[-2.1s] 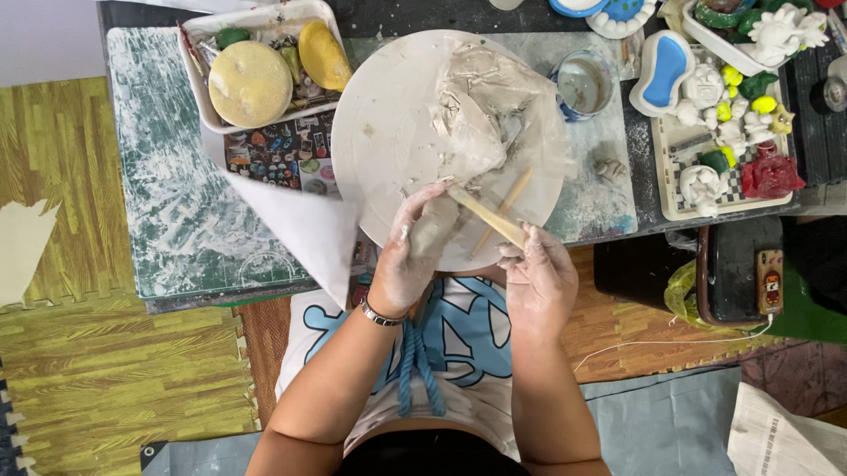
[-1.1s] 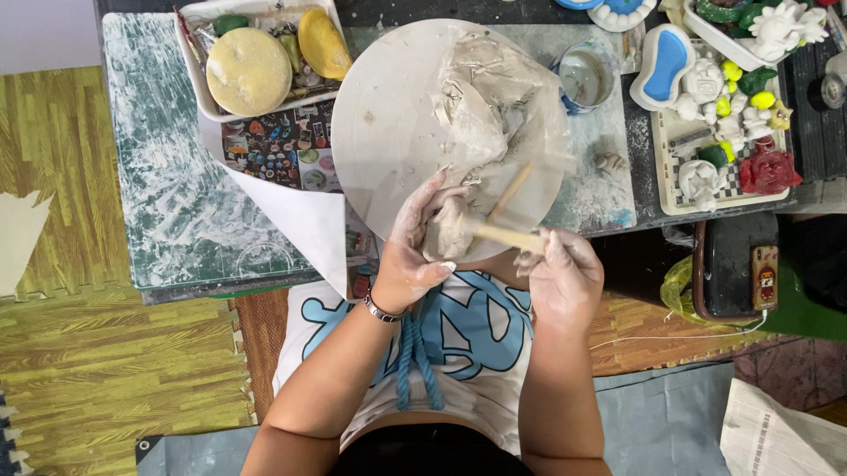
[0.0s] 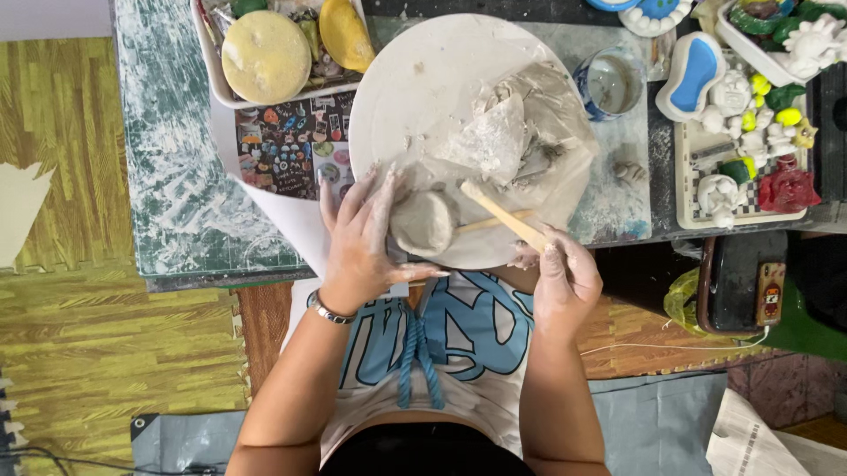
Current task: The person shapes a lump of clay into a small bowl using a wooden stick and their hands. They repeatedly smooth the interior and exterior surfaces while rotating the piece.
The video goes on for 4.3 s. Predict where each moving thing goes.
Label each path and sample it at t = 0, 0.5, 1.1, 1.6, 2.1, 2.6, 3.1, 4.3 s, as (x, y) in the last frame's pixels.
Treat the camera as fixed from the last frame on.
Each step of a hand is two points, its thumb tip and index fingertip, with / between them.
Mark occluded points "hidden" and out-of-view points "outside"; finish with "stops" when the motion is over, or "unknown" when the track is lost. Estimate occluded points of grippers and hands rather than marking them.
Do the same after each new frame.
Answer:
small gray clay bowl: (423, 222) (401, 204) (382, 179) (428, 225) (431, 227) (451, 230) (453, 229) (447, 227)
wooden sculpting stick: (510, 221) (469, 195) (486, 234) (550, 219) (521, 221) (506, 214) (496, 208) (484, 194)
left hand: (444, 275)/(390, 176) (430, 235)/(366, 161) (410, 216)/(350, 133) (442, 259)/(413, 190) (440, 281)/(414, 190) (443, 271)/(436, 209) (431, 258)/(433, 206) (440, 261)/(428, 200)
right hand: (550, 251)/(548, 231) (495, 231)/(501, 212) (513, 266)/(515, 246) (560, 260)/(580, 244) (544, 254)/(543, 247) (534, 255)/(533, 240) (494, 252)/(513, 228) (453, 255)/(490, 214)

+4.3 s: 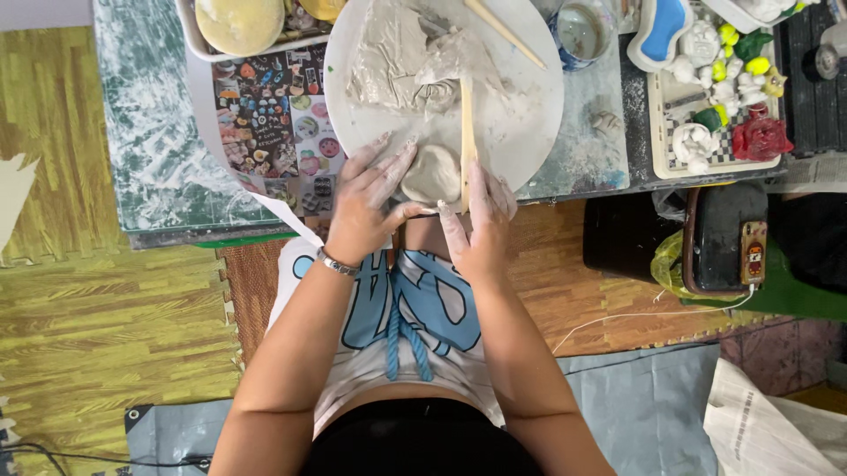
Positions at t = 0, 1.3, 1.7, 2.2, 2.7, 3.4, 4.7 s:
wooden sculpting stick: (467, 143) (541, 198) (500, 185) (488, 192) (498, 196) (490, 205) (520, 202)
left hand: (427, 212)/(412, 148) (435, 226)/(409, 157) (440, 232)/(414, 160) (439, 227)/(412, 160) stops
right hand: (440, 207)/(474, 163) (565, 201)/(562, 190) (502, 183)/(518, 180) (483, 201)/(500, 192) (495, 198)/(511, 192) (488, 218)/(495, 202) (520, 200)/(532, 193)

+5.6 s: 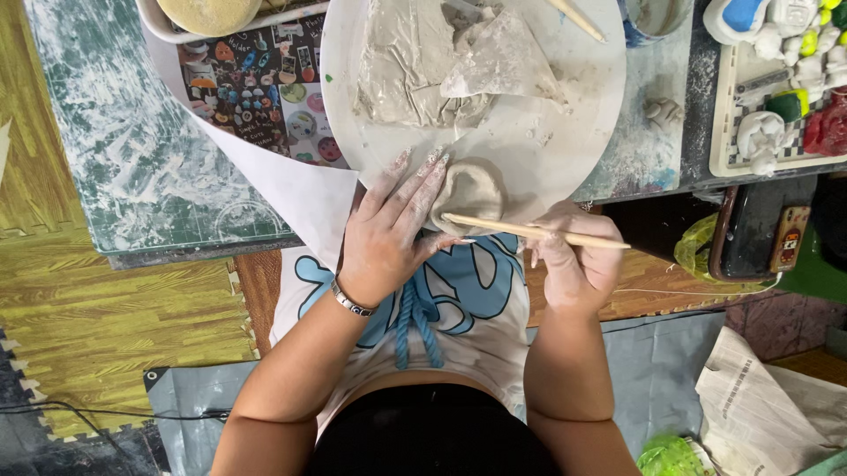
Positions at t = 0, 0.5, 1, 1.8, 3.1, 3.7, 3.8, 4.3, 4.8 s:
wooden sculpting stick: (535, 231) (552, 259) (550, 245) (535, 238) (579, 216) (529, 265) (531, 266) (541, 262) (523, 246)
right hand: (555, 236)/(560, 229) (561, 271)/(573, 258) (557, 260)/(573, 245) (540, 255)/(544, 236) (596, 224)/(598, 210) (518, 257)/(540, 255) (517, 258)/(538, 251) (523, 259)/(529, 254) (522, 254)/(532, 241)

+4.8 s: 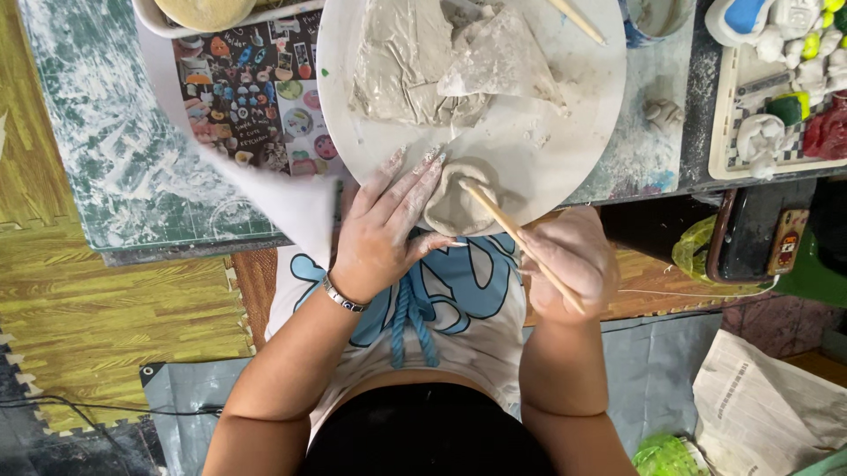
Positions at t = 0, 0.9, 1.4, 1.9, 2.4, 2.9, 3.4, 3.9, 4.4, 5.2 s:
small gray clay bowl: (459, 198) (462, 197) (464, 195) (462, 203) (466, 196) (468, 202) (426, 143) (438, 146) (446, 158) (450, 162)
wooden sculpting stick: (523, 246) (541, 247) (550, 238) (568, 215) (600, 208) (667, 219) (523, 250) (501, 209) (525, 194) (516, 193)
left hand: (453, 242)/(434, 171) (452, 240)/(433, 169) (454, 241)/(435, 169) (459, 249)/(439, 168) (495, 217)/(456, 145) (419, 237)/(480, 130) (364, 124)/(458, 71) (361, 116)/(479, 94) (390, 105)/(486, 110) (404, 117)/(493, 125)
right hand: (521, 254)/(532, 241) (548, 253)/(554, 241) (555, 252)/(565, 237) (605, 209)/(599, 207) (644, 221)/(644, 213) (701, 250)/(694, 238) (532, 285)/(537, 265) (532, 232)/(531, 203) (552, 219)/(558, 198) (553, 214)/(556, 193)

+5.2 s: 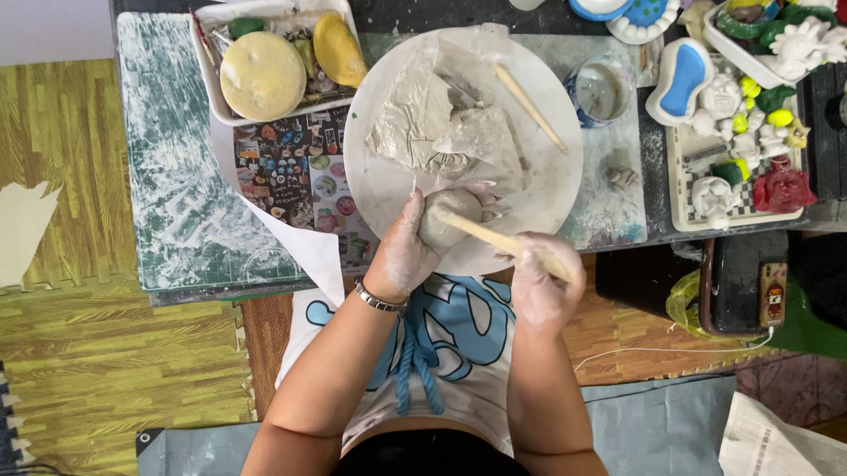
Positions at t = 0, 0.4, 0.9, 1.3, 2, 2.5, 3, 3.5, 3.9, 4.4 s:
wooden sculpting stick: (504, 243) (530, 264) (536, 238) (505, 247) (513, 240) (512, 235) (507, 240) (520, 231) (520, 233) (535, 238)
left hand: (414, 186)/(481, 191) (414, 190)/(471, 188) (415, 186)/(482, 196) (415, 186)/(478, 192) (412, 189)/(469, 185) (422, 197)/(481, 195) (425, 207)/(474, 202) (425, 213)/(468, 192) (417, 216)/(469, 188) (404, 199)/(465, 186)
right hand: (535, 259)/(536, 242) (568, 272)/(554, 260) (580, 233)/(563, 240) (544, 240)/(534, 240) (551, 243)/(545, 244) (559, 236)/(542, 237) (557, 239)/(542, 240) (568, 230)/(547, 242) (557, 227)/(543, 237) (584, 238)/(559, 251)

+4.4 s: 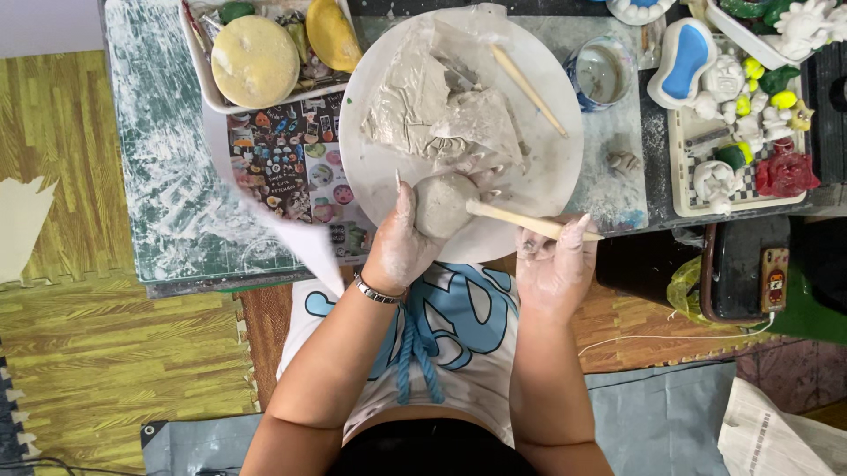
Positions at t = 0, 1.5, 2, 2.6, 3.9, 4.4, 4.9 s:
wooden sculpting stick: (535, 225) (529, 228) (516, 234) (519, 235) (510, 214) (541, 239) (515, 244)
left hand: (400, 185)/(463, 172) (407, 176)/(464, 177) (409, 181)/(455, 178) (413, 182)/(459, 186) (411, 174)/(468, 177) (409, 181)/(456, 177) (412, 184)/(464, 189)
right hand: (584, 224)/(558, 237) (569, 212)/(565, 209) (552, 207)/(547, 213) (556, 212)/(549, 219) (541, 228)/(547, 212) (573, 248)/(581, 234) (564, 240)/(560, 240)

